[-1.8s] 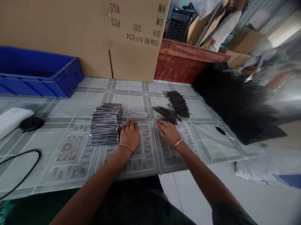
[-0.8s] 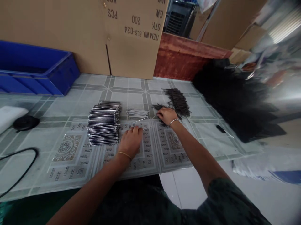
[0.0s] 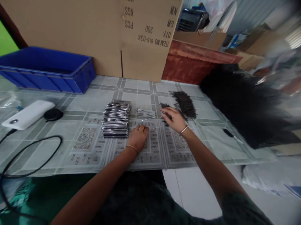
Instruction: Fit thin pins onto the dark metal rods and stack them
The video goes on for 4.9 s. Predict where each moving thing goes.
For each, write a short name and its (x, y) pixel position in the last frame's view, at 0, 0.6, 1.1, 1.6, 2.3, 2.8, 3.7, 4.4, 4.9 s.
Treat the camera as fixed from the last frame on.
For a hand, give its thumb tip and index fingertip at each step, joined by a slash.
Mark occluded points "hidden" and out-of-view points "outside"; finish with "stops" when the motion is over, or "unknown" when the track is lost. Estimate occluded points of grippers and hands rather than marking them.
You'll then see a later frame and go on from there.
thin silver pin: (150, 129) (145, 133) (138, 137) (90, 104) (89, 105) (86, 107) (87, 106) (83, 101) (153, 139)
left hand: (145, 133)/(147, 130) (145, 138)/(146, 133) (129, 141)/(134, 140) (97, 111)/(99, 112) (98, 111)/(99, 112) (95, 113)/(95, 115) (96, 112)/(97, 115) (92, 110)/(92, 110) (149, 143)/(150, 141)
right hand: (163, 115)/(159, 111) (128, 123)/(130, 123) (126, 123)/(129, 124) (125, 117)/(133, 108) (131, 116)/(140, 108) (117, 142)/(119, 138) (131, 118)/(129, 115) (146, 123)/(142, 120) (171, 115)/(171, 113)

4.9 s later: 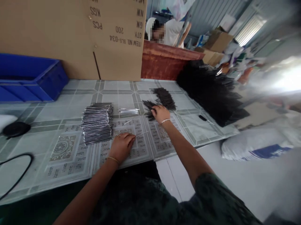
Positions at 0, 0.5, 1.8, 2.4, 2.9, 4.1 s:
dark metal rod: hidden (158, 104) (150, 130) (150, 131) (146, 133) hidden
left hand: (134, 140)/(136, 138) (134, 139)/(136, 138) (130, 138)/(131, 135) (130, 138)/(132, 135) (131, 140)/(134, 138) (98, 127)/(91, 115)
right hand: (153, 111)/(153, 108) (160, 107)/(156, 105) (148, 130)/(145, 130) (147, 130)/(143, 130) (144, 133)/(141, 134) (132, 111)/(129, 109)

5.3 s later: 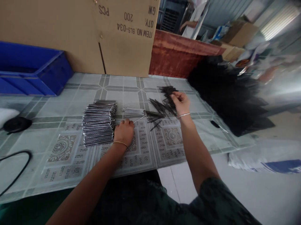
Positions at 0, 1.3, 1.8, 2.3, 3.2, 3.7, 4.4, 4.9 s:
thin silver pin: (138, 119) (138, 136) (139, 136) (139, 135) (136, 140) hidden hidden hidden
dark metal rod: (173, 96) (157, 126) (155, 133) (155, 134) (149, 138) (98, 121) hidden hidden
left hand: (132, 126)/(131, 126) (128, 142)/(128, 141) (128, 141)/(129, 141) (128, 141)/(129, 141) (131, 142)/(132, 139) (85, 131)/(78, 118) (84, 118)/(78, 112) (79, 121)/(73, 114)
right hand: (170, 95)/(171, 94) (154, 127)/(150, 124) (151, 134)/(148, 133) (150, 134)/(148, 133) (143, 140)/(140, 138) (94, 123)/(95, 124) (104, 111)/(114, 97) (149, 95)/(144, 91)

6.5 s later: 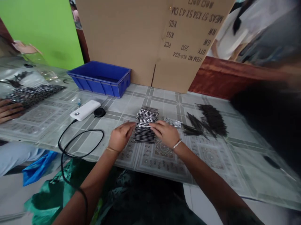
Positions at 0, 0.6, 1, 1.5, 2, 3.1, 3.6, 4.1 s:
thin silver pin: hidden hidden hidden (166, 136) (173, 148) hidden hidden (171, 151)
dark metal rod: hidden (176, 115) (176, 124) (177, 139) (191, 151) (185, 151) (186, 153) (186, 154)
left hand: (133, 129)/(137, 125) (141, 124)/(141, 116) (145, 125)/(146, 115) (164, 146)/(167, 137) (165, 149)/(164, 149) unknown
right hand: (152, 128)/(149, 125) (173, 115)/(171, 113) (171, 120)/(170, 119) (173, 138)/(170, 137) (189, 150)/(184, 147) (180, 152)/(177, 147) stops

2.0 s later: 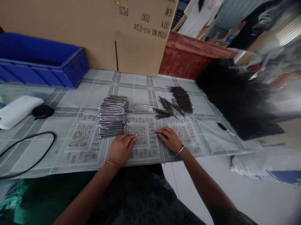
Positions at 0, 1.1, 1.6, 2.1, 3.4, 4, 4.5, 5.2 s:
right hand: (159, 134)/(155, 132) (152, 137)/(150, 133) (153, 138)/(150, 134) (153, 138)/(150, 134) (100, 117)/(102, 113) (117, 117)/(129, 109) (144, 117)/(144, 113) (155, 119)/(153, 115)

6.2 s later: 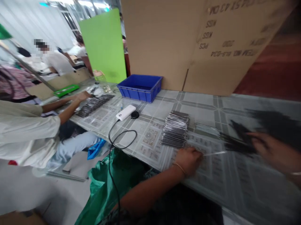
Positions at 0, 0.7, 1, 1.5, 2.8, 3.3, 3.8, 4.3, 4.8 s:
thin silver pin: hidden hidden hidden hidden hidden hidden hidden (214, 147) (210, 155)
dark metal rod: (254, 137) (237, 159) (236, 161) (230, 164) hidden hidden hidden hidden hidden
left hand: (200, 158)/(200, 157) (200, 154)/(201, 154) (199, 155)/(201, 154) (199, 156)/(201, 154) (169, 130)/(162, 120) (202, 152)/(207, 143) (204, 143)/(205, 135) (203, 146)/(202, 146) (195, 154)/(201, 151)
right hand: (244, 138)/(241, 135) (228, 156)/(223, 152) (229, 159)/(223, 155) (224, 161)/(218, 158) (209, 133)/(206, 130) (208, 134)/(208, 134) (209, 136)/(209, 137) (233, 134)/(230, 130) (237, 129)/(231, 124)

